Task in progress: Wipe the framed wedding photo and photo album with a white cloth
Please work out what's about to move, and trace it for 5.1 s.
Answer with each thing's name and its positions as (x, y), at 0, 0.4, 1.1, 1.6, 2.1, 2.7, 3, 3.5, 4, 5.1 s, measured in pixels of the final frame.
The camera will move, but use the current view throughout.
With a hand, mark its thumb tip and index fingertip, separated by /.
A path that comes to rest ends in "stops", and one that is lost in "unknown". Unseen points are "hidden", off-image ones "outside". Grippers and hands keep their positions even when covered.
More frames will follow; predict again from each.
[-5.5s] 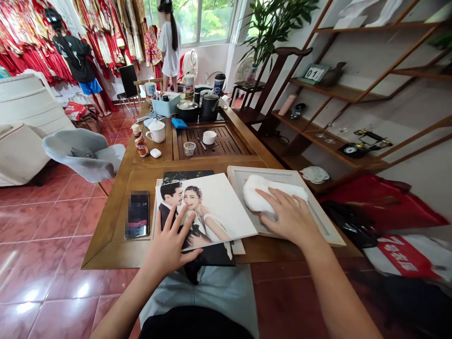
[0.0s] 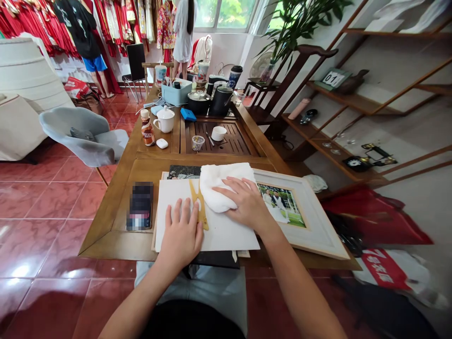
white cloth: (226, 186) (237, 221) (235, 213) (228, 191) (239, 226) (229, 194) (233, 215) (229, 192) (232, 210) (217, 198)
right hand: (224, 204)/(213, 189) (236, 243)/(220, 224) (236, 235)/(219, 217) (226, 210)/(214, 196) (240, 247)/(222, 229) (226, 213)/(216, 198) (235, 238)/(219, 221) (228, 214)/(216, 199) (234, 232)/(219, 214) (220, 218)/(199, 204)

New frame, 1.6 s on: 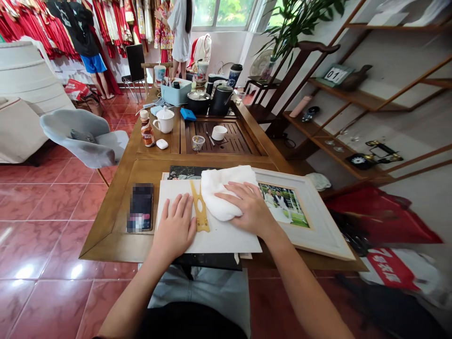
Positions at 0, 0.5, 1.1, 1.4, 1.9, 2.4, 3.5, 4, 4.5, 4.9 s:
white cloth: (229, 191) (241, 227) (230, 194) (234, 216) (230, 192) (233, 211) (218, 198) (226, 222) (221, 188) (236, 226)
right hand: (227, 210)/(215, 196) (242, 249)/(223, 230) (227, 213)/(216, 199) (236, 239)/(220, 222) (230, 215)/(217, 199) (236, 233)/(220, 215) (221, 219)/(200, 205) (235, 247)/(207, 229) (221, 207)/(204, 194) (234, 251)/(213, 232)

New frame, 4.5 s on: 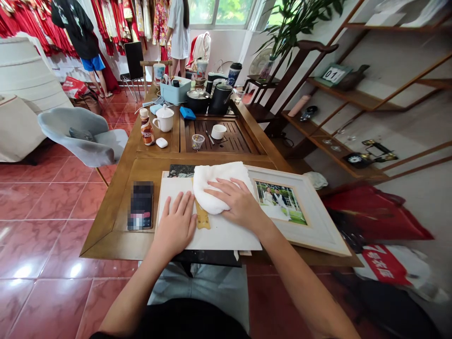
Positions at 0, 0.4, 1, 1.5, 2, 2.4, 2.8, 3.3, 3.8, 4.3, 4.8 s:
white cloth: (221, 186) (236, 224) (227, 184) (242, 222) (234, 194) (235, 204) (247, 233) (200, 186) (188, 181) (200, 183) (226, 187)
left hand: (195, 215)/(194, 197) (196, 215)/(194, 196) (196, 215)/(194, 197) (196, 215)/(194, 196) (196, 216)/(195, 197) (196, 215)/(194, 196) (195, 215)/(195, 196) (196, 217)/(196, 212) (204, 223)/(199, 209) (205, 225)/(201, 209) (205, 225)/(200, 205)
right hand: (221, 205)/(204, 192) (234, 248)/(214, 230) (226, 201)/(211, 189) (239, 246)/(219, 225) (231, 212)/(216, 196) (234, 226)/(218, 209) (247, 258)/(226, 236) (204, 203)/(185, 189) (187, 197)/(172, 189) (205, 199)/(190, 191) (232, 203)/(215, 192)

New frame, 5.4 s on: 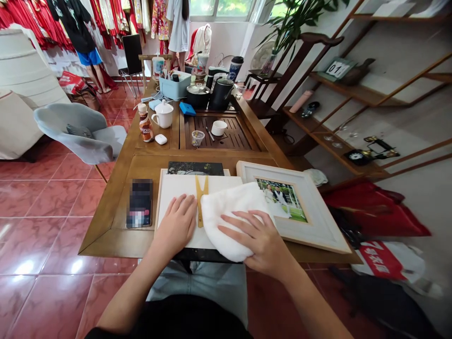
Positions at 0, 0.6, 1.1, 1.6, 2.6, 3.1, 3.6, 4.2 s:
white-backed wedding portrait board: (206, 209) (206, 209) (206, 209) (206, 209) (209, 208) (213, 214) (284, 234) (204, 200)
white cloth: (234, 218) (229, 186) (235, 208) (269, 224) (287, 199) stops
left hand: (194, 214)/(198, 202) (193, 216)/(198, 202) (194, 215)/(198, 201) (191, 215)/(198, 201) (156, 224)/(176, 211) (159, 231)/(176, 217) (165, 255)/(179, 245) (166, 186)/(167, 189)
right hand: (241, 243)/(218, 228) (231, 205)/(213, 193) (239, 229)/(218, 214) (278, 249)/(262, 225) (257, 218)/(243, 208) (262, 227)/(252, 215) (370, 202)/(355, 166) (231, 183)/(228, 189)

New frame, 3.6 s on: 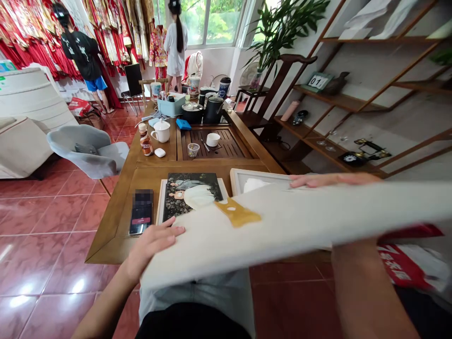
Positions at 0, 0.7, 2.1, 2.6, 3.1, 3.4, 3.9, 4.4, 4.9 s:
white-backed wedding portrait board: (251, 222) (200, 205) (198, 205) (198, 205) (198, 205) (198, 205) hidden hidden hidden
white cloth: (257, 186) (257, 186) (257, 186) (257, 186) (367, 190) (299, 185) (206, 204) (201, 209) (204, 208)
wood-framed wedding photo: (265, 183) (265, 183) (265, 183) (301, 190) (341, 197) (290, 196) (209, 207) stops
left hand: (163, 251)/(173, 239) (164, 193)/(166, 197) (233, 180)/(224, 180) unknown
right hand: (327, 196)/(313, 168) (224, 189)/(223, 195) unknown

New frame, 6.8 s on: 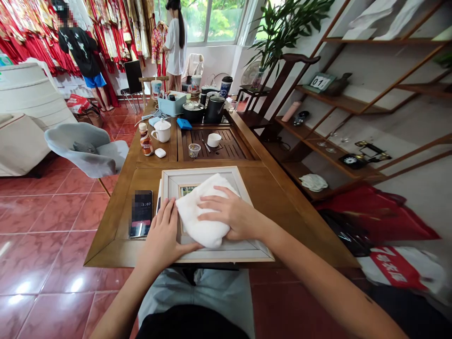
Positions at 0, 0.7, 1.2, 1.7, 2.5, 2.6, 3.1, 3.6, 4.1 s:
white cloth: (208, 209) (215, 204) (217, 210) (228, 207) (231, 223) (234, 218) (234, 225) (207, 187) (206, 206)
right hand: (218, 226)/(199, 219) (220, 223)/(204, 214) (223, 225)/(207, 216) (230, 229)/(213, 218) (237, 239)/(218, 230) (238, 239)/(219, 230) (241, 242)/(222, 232) (214, 204)/(195, 191) (215, 226)/(191, 216)

